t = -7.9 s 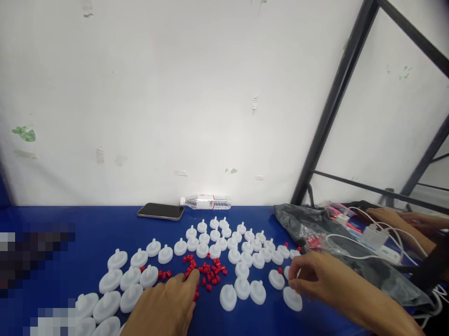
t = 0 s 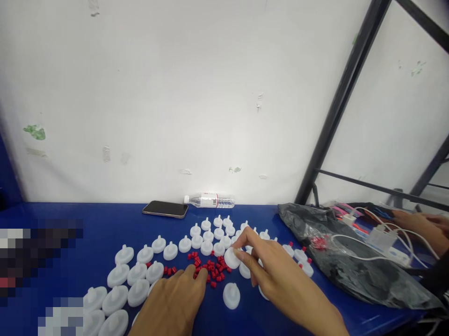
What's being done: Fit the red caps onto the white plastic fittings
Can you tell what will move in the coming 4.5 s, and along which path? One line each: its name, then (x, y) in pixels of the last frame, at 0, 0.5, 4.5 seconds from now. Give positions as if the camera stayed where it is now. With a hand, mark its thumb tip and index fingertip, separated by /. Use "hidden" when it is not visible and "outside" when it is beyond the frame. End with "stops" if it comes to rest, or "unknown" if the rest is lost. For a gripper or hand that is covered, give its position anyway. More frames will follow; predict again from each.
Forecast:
white plastic fitting: (232, 258) (231, 250) (229, 280)
left hand: (182, 289)/(198, 286) (175, 282)/(196, 280) (226, 273)/(220, 252)
right hand: (241, 251)/(238, 257) (239, 242)/(237, 252) (209, 317)/(211, 280)

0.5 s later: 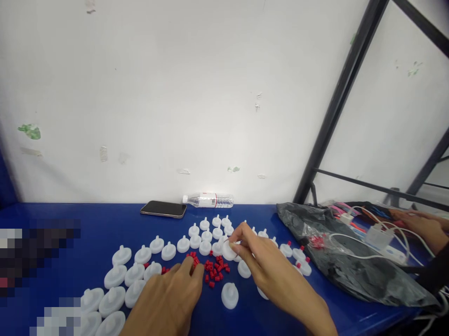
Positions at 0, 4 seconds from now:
white plastic fitting: (229, 249) (227, 280)
left hand: (174, 282)/(195, 280) (224, 273)/(219, 252)
right hand: (237, 242)/(236, 251) (207, 317)/(210, 280)

